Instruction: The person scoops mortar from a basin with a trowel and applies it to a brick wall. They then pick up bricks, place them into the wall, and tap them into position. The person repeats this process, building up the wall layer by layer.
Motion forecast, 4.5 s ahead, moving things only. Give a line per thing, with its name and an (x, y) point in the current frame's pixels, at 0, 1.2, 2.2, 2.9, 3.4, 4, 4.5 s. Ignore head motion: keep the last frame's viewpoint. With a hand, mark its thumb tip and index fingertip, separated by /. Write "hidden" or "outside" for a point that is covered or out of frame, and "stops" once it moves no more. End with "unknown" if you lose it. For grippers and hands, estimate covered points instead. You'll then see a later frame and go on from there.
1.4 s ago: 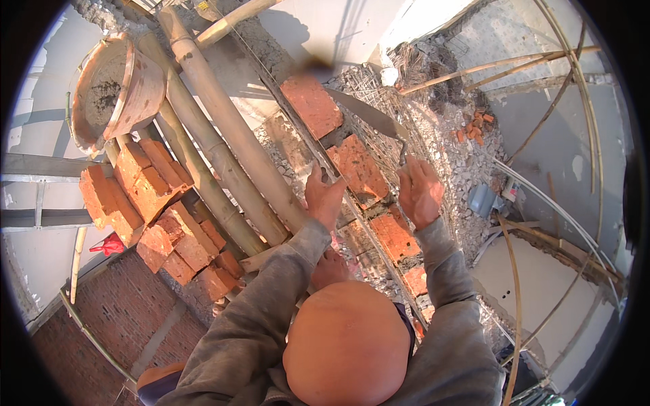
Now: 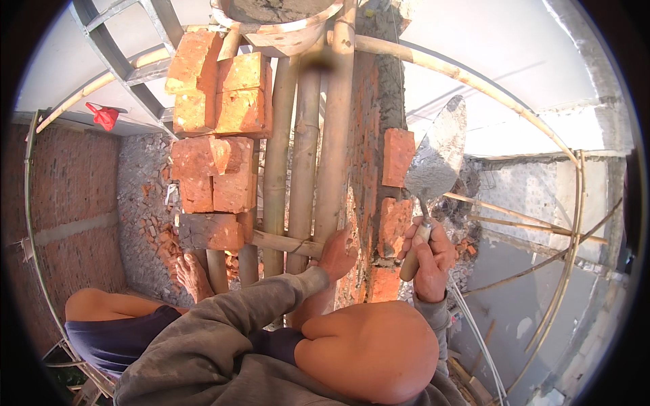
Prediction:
steel trowel with wooden handle: (434, 167) (390, 146) (341, 152) (300, 151) stops
half-blackened red brick: (210, 231) (210, 231) (210, 231) (218, 230) (215, 236) (468, 160) (407, 88)
left hand: (356, 251)/(353, 223) (399, 221)/(410, 187) (287, 257)/(298, 245) (205, 248)/(191, 199) (197, 261)/(190, 250) (407, 190)/(402, 178) (349, 142)/(346, 106)
right hand: (418, 233)/(415, 221) (424, 120)/(418, 119) (348, 210)/(347, 220) (252, 254)/(246, 217) (241, 253)/(240, 208) (475, 167)/(489, 133) (401, 102)/(414, 78)

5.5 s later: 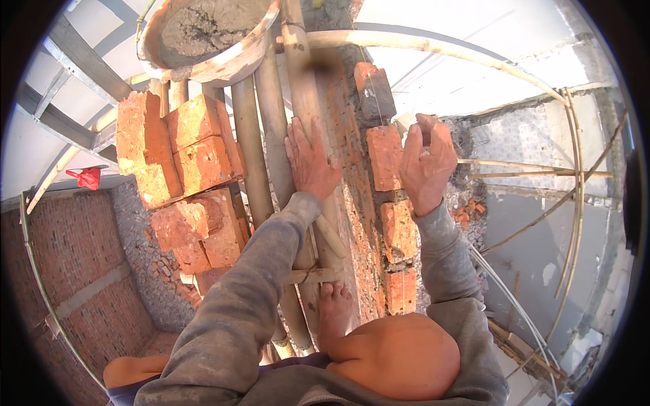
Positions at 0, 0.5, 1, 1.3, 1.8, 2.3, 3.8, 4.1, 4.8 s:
steel trowel with wooden handle: (327, 231) (322, 196) (476, 100) (419, 74) (412, 55) (387, 83) (378, 87) (379, 102) (417, 131)
left hand: (329, 158)/(311, 118) (331, 148)/(311, 111) (345, 99)/(342, 95) (367, 88)/(360, 92) (367, 90)/(362, 98) (366, 89)/(360, 95) (360, 94)/(346, 76) (361, 93)/(350, 74) (311, 65)/(308, 51)
right hand: (402, 135)/(412, 122) (323, 227)/(328, 205) (449, 171)/(437, 162) (423, 133)/(425, 123) (408, 124)/(414, 104) (395, 126)/(399, 105) (381, 124)/(383, 123) (380, 141)/(385, 142) (417, 204)/(412, 201)

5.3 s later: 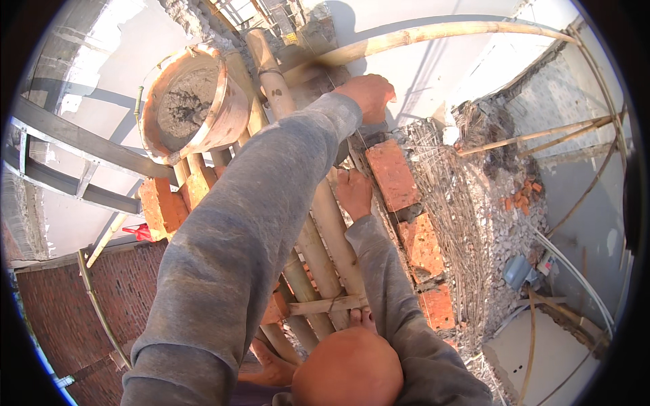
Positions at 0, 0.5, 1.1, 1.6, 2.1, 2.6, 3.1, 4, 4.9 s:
steel trowel with wooden handle: (341, 154) (356, 182) (355, 156) (333, 201) (395, 105) (372, 96) (454, 163) (411, 183) (467, 217)
left hand: (374, 107)/(387, 101) (375, 124)/(373, 118) (307, 100)/(306, 84) (354, 118)/(350, 114) (360, 116)/(355, 114) (359, 116)/(357, 114) (384, 164)/(361, 154) (391, 177)/(368, 173) (411, 232)/(402, 228)
right hand: (340, 172)/(346, 177) (362, 213)/(368, 222) (354, 197)/(347, 212) (336, 238)/(335, 247) (415, 152)/(416, 135) (394, 146)/(387, 128) (459, 219)/(457, 203) (426, 228)/(426, 211) (466, 268)/(466, 251)

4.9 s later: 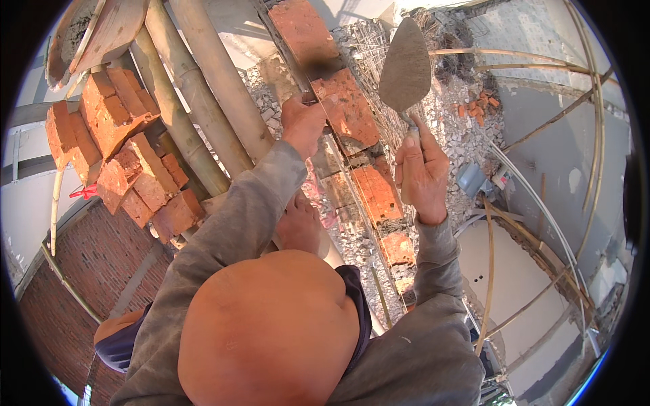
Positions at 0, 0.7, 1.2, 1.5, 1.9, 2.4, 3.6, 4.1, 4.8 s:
steel trowel with wooden handle: (405, 76) (415, 64) (414, 124) (330, 179) (349, 194) (234, 9) (406, 43) hidden (106, 5)
left hand: (336, 99)/(326, 99) (334, 98)/(319, 99) (311, 151)/(307, 141) (222, 105)/(221, 87) (130, 81)/(126, 70) (47, 163)/(44, 151) (349, 112)/(322, 105) (64, 147)/(53, 149) (154, 98)/(122, 76)
right hand: (409, 137)/(408, 119) (417, 125)/(410, 115) (421, 191)/(417, 174) (377, 231)/(378, 208) (402, 221)/(400, 214) (307, 6)/(305, 3) (406, 141)/(400, 138) unknown

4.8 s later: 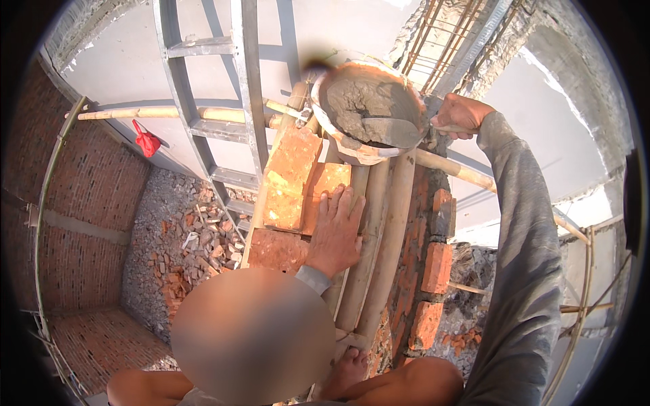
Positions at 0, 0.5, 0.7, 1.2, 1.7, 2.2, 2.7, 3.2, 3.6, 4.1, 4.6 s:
steel trowel with wooden handle: (396, 132) (433, 144) (486, 232) (454, 308) (453, 303) (472, 300) (439, 319) (435, 312) (463, 256) (486, 234) (458, 210)
left hand: (358, 235)/(360, 197) (354, 232)/(357, 193) (350, 229)/(356, 190) (414, 277)/(416, 281) (416, 275)/(422, 279) (417, 283)/(418, 277) (416, 303)/(422, 282) (421, 308)/(429, 282) (424, 250)/(421, 220) (428, 213)/(410, 193) (429, 221)/(417, 203)
right hand: (433, 122)/(450, 133) (472, 167)/(473, 187) (515, 266)/(507, 274) (461, 347)/(466, 342) (474, 331)/(475, 320) (470, 341)/(473, 338) (435, 355)/(437, 359) (434, 352)/(436, 354) (464, 296)/(469, 286) (480, 267)/(482, 264) (453, 244)/(455, 240)

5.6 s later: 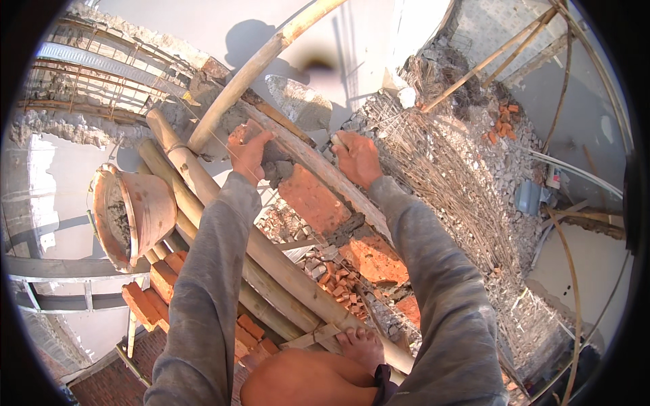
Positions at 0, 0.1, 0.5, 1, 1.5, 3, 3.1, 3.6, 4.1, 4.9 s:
steel trowel with wooden handle: (305, 107) (297, 117) (324, 113) (321, 151) (319, 141) (253, 117) (262, 130) (264, 110) (255, 150) (152, 213)
rough chipped red brick: (202, 339) (202, 339) (202, 339) (202, 339) (202, 339) (202, 339) (202, 339) (202, 339) (202, 339) (212, 321)
left hand: (272, 133)/(273, 133) (270, 133)/(271, 133) (255, 143)/(257, 145) (283, 187)/(275, 174) (286, 190)/(275, 176) (273, 151)/(250, 139) (273, 151)/(249, 141) (268, 154)/(248, 148) (286, 334)/(285, 314) (221, 344)/(184, 324)
right hand: (335, 148)/(336, 136) (333, 156)/(334, 146) (372, 147)/(373, 139) (388, 171)/(379, 158) (378, 134)/(356, 126) (301, 154)/(290, 134) (307, 153)/(298, 137) (321, 148)/(316, 125) (325, 211)/(334, 219) (117, 219)/(120, 212)

